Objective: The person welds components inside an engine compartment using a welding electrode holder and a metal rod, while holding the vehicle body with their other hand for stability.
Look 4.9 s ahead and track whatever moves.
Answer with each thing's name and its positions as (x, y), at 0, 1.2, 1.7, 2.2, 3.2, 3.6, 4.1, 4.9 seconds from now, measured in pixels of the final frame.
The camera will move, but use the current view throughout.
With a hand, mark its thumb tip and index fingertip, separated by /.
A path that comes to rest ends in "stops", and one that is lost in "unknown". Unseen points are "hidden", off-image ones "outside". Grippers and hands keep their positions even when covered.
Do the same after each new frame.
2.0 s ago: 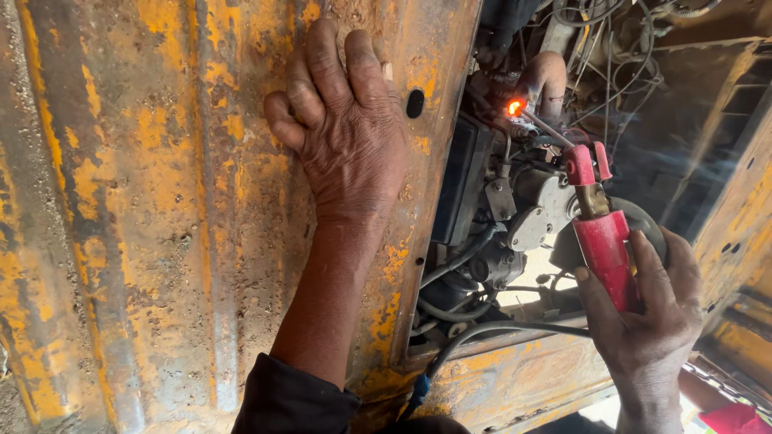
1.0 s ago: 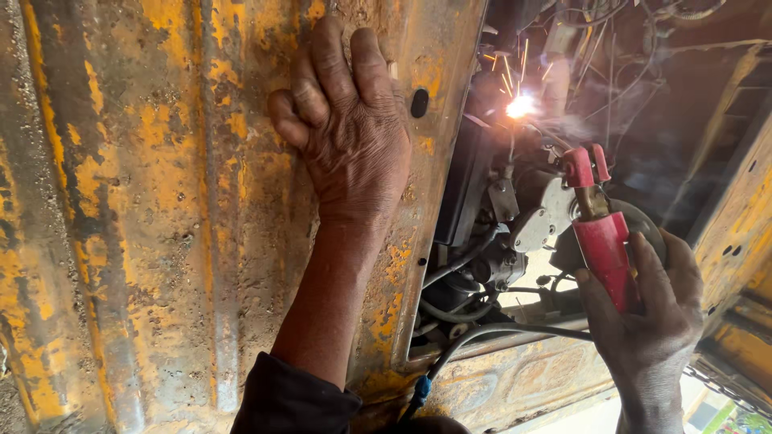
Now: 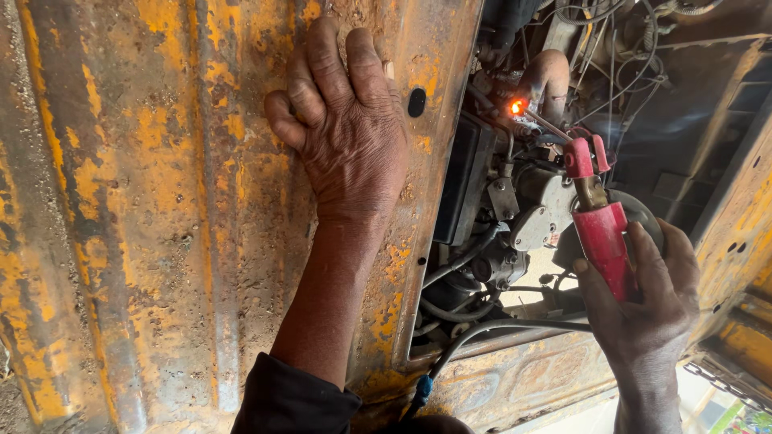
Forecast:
right hand: (581, 265)/(633, 226) (578, 260)/(631, 221) (572, 258)/(622, 218) (580, 269)/(632, 227) (580, 263)/(628, 223) (584, 258)/(642, 222) (581, 252)/(634, 215) (593, 261)/(603, 222)

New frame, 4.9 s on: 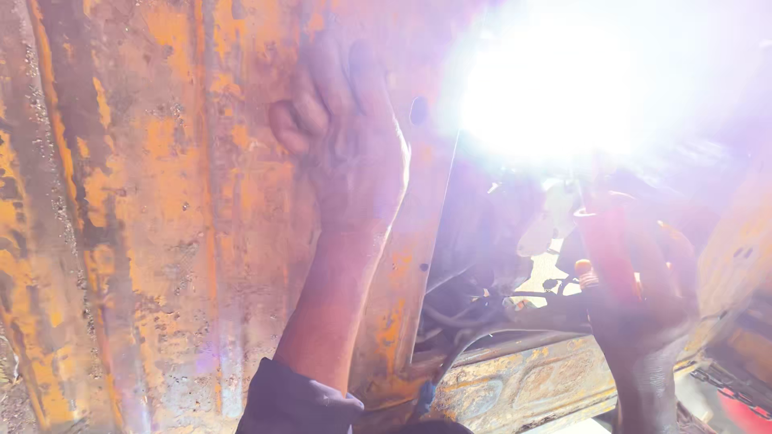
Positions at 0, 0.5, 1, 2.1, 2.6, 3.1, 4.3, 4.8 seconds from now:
red electrode holder with welding rod: (604, 231) (600, 224) (597, 228) (590, 229) (606, 233) (593, 229) (723, 390) outside
gray welding cable with blue tape: (469, 340) (467, 338) (466, 339) (466, 339) (466, 341) (462, 339) (489, 383) (525, 416)
right hand: (593, 266)/(603, 227) (579, 255)/(629, 223) (583, 263)/(624, 222) (573, 262)/(620, 226) (582, 260)/(637, 225) (571, 255)/(619, 228) (687, 415)/(733, 393) outside

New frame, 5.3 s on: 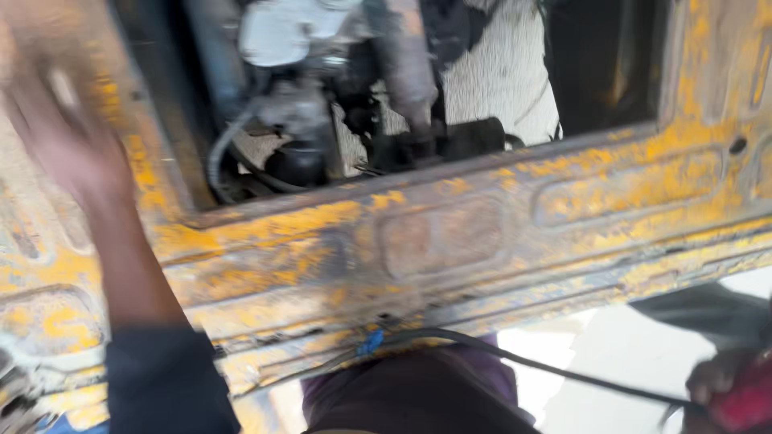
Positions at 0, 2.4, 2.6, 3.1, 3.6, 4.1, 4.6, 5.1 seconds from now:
red electrode holder with welding rod: (748, 398) hidden hidden hidden (633, 160) outside outside outside
gray welding cable with blue tape: (428, 334) (393, 217) (467, 293) (545, 199) (487, 158) (438, 66) (425, 50) (420, 49)
right hand: (685, 264)/(706, 242) (507, 265)/(505, 262) (517, 264)/(514, 263) (611, 227)/(607, 233) (601, 184)/(596, 194) (511, 6)/(504, 18) outside outside

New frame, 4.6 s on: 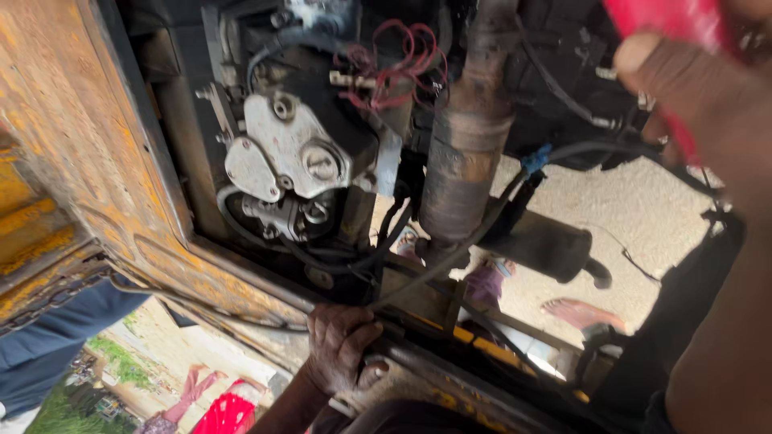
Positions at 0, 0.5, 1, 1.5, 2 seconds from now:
red electrode holder with welding rod: (669, 24) (592, 32) (584, 28) (600, 28) (636, 95)
gray welding cable with blue tape: (501, 203) (495, 194) (494, 188) (494, 188) (499, 205)
right hand: (627, 53)/(635, 60) (575, 76)/(590, 5) (570, 71)/(586, 4) (587, 83)/(607, 20) (616, 172)/(623, 205)

